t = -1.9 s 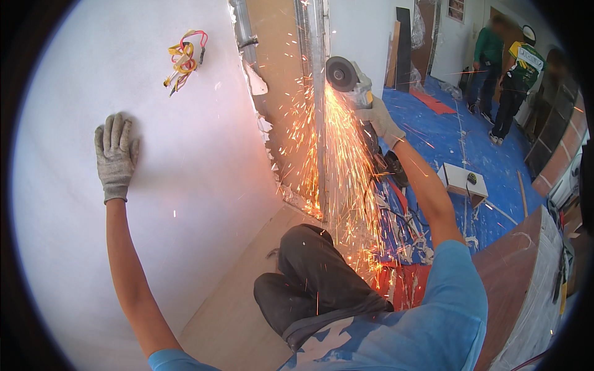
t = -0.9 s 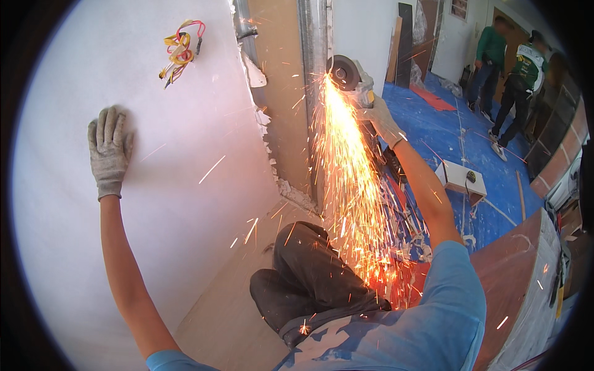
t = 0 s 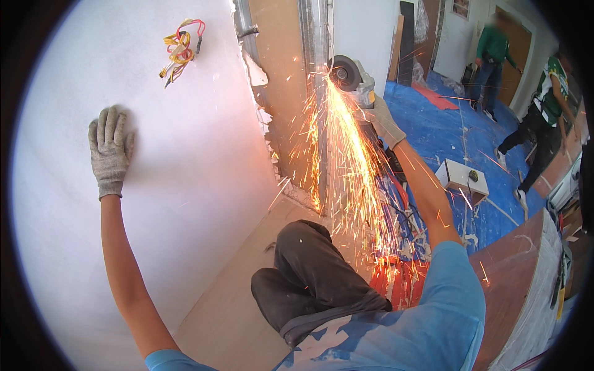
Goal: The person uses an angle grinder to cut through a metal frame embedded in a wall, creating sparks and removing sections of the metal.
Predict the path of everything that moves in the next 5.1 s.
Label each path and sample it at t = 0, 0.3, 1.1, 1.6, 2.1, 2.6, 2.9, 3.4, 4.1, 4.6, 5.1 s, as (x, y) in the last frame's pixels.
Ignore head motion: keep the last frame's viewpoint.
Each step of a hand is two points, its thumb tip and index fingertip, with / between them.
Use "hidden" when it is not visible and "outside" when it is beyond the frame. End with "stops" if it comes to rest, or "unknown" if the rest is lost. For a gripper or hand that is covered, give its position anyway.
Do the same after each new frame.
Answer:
grey corded angle grinder: (365, 98) (365, 101) (364, 108) (363, 113) (363, 117) (364, 119) (362, 119) (362, 122) (362, 128) stops
right hand: (356, 112)/(356, 96) (356, 114)/(355, 99) (356, 123)/(354, 105) (354, 126)/(353, 106) (355, 132)/(355, 111) (356, 134)/(356, 116) (354, 133)/(354, 115) (354, 136)/(354, 117) (354, 141)/(355, 123) stops

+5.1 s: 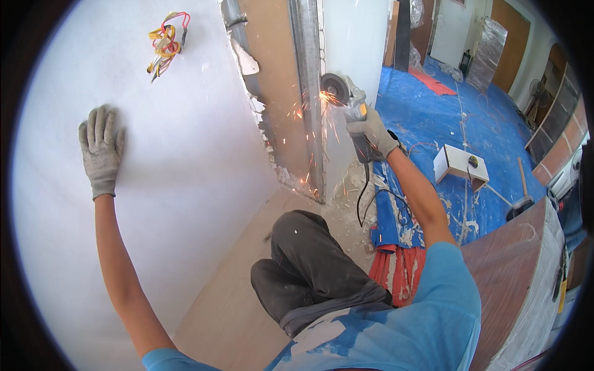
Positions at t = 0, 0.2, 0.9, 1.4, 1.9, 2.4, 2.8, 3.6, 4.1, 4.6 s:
grey corded angle grinder: (356, 112) (356, 114) (356, 121) (355, 124) (356, 123) (355, 125) (356, 127) (355, 133) (355, 138) (355, 143)
right hand: (347, 127)/(348, 108) (348, 130)/(349, 111) (348, 134)/(351, 115) (349, 137)/(347, 120) (348, 138)/(350, 121) (348, 138)/(348, 123) (348, 142)/(350, 123) (347, 147)/(351, 124) (346, 152)/(350, 132) (346, 156)/(349, 136)

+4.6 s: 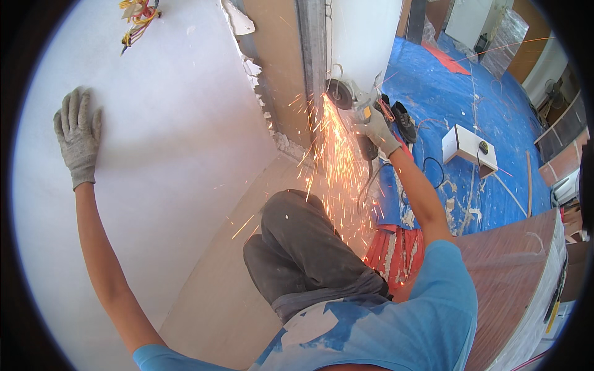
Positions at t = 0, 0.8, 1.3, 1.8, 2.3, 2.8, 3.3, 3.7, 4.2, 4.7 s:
grey corded angle grinder: (362, 114) (401, 146) (416, 194) (410, 201) (410, 163) (406, 154) (376, 145) (365, 126) (360, 122) (359, 120)
right hand: (352, 128)/(356, 105) (391, 157)/(395, 143) (411, 198)/(416, 190) (406, 206)/(407, 200) (410, 167)/(406, 153) (397, 165)/(400, 154) (366, 157)/(377, 139) (356, 138)/(366, 119) (352, 135)/(362, 115) (351, 132)/(362, 112)

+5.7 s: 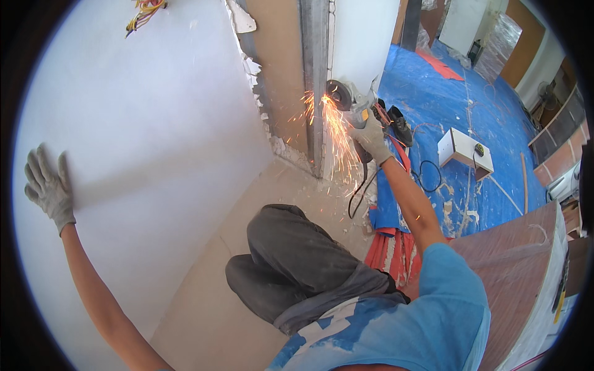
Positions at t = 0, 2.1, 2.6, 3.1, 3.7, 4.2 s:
grey corded angle grinder: (357, 118) (356, 135) (353, 132) (354, 125) (354, 128) (353, 131)
right hand: (348, 129)/(360, 111) (348, 141)/(358, 125) (346, 142)/(357, 125) (346, 135)/(356, 117) (347, 134)/(358, 118) (345, 139)/(355, 121)

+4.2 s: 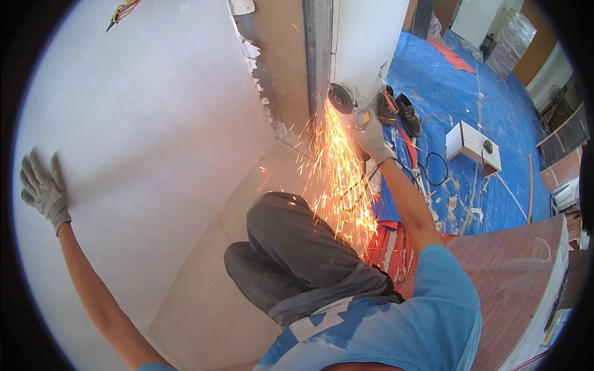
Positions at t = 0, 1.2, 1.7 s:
right hand: (350, 127)/(362, 109) (346, 137)/(357, 122) (347, 138)/(358, 120)

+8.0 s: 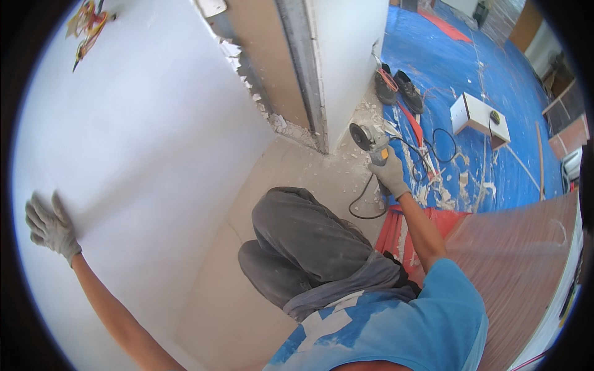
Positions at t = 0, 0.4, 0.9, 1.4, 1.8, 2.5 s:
grey corded angle grinder: (378, 154) (396, 178) (406, 188) (401, 198) (414, 177) (390, 159)
left hand: (55, 196)/(33, 193) (129, 96)/(120, 83) (305, 43)/(287, 52) (311, 46)/(288, 41) (311, 73)/(291, 54) (388, 207)/(386, 189)
right hand: (371, 165)/(384, 145) (389, 186)/(397, 175) (398, 197)/(406, 184) (393, 204)/(404, 193) (404, 184)/(413, 175) (378, 168)/(391, 154)

